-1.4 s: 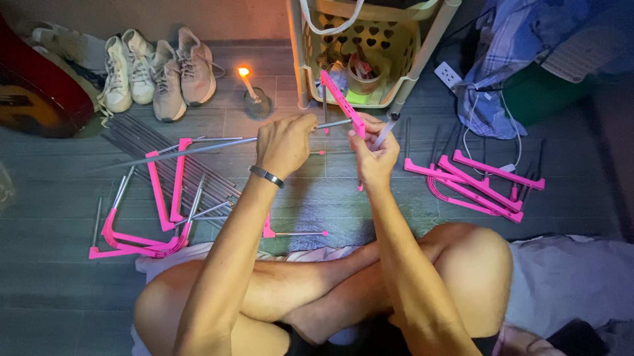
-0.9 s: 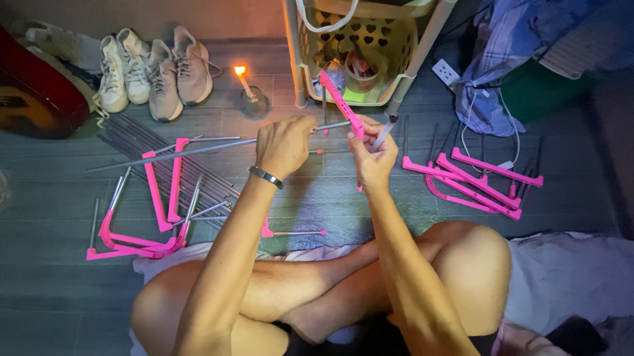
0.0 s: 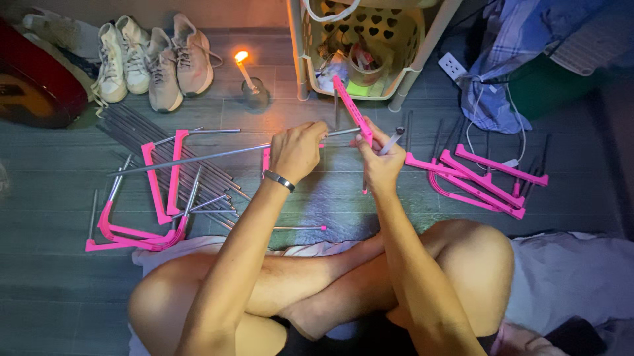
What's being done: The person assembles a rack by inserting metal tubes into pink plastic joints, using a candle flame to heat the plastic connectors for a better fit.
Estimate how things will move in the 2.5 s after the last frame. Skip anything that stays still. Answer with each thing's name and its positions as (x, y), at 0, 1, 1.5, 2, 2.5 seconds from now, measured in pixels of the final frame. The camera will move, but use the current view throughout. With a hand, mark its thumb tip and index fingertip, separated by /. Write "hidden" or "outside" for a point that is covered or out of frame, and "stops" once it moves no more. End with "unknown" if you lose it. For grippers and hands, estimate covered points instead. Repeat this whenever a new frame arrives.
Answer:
long metal tube: (234, 151) (252, 158) (308, 179) (319, 186) (322, 191)
pink plastic joint bar with short metal tubes: (353, 110) (366, 119) (395, 122) (395, 140) (386, 144)
translucent glue stick with burnt tip: (391, 142) (415, 136) (390, 123) (304, 114) (268, 100)
left hand: (322, 135)/(322, 134) (333, 154)/(331, 154) (359, 181)/(360, 179) (353, 189)/(361, 182) (281, 195)/(271, 182)
right hand: (359, 137)/(364, 121) (389, 143)/(384, 128) (377, 137)/(372, 129) (312, 134)/(308, 128) (272, 117)/(270, 114)

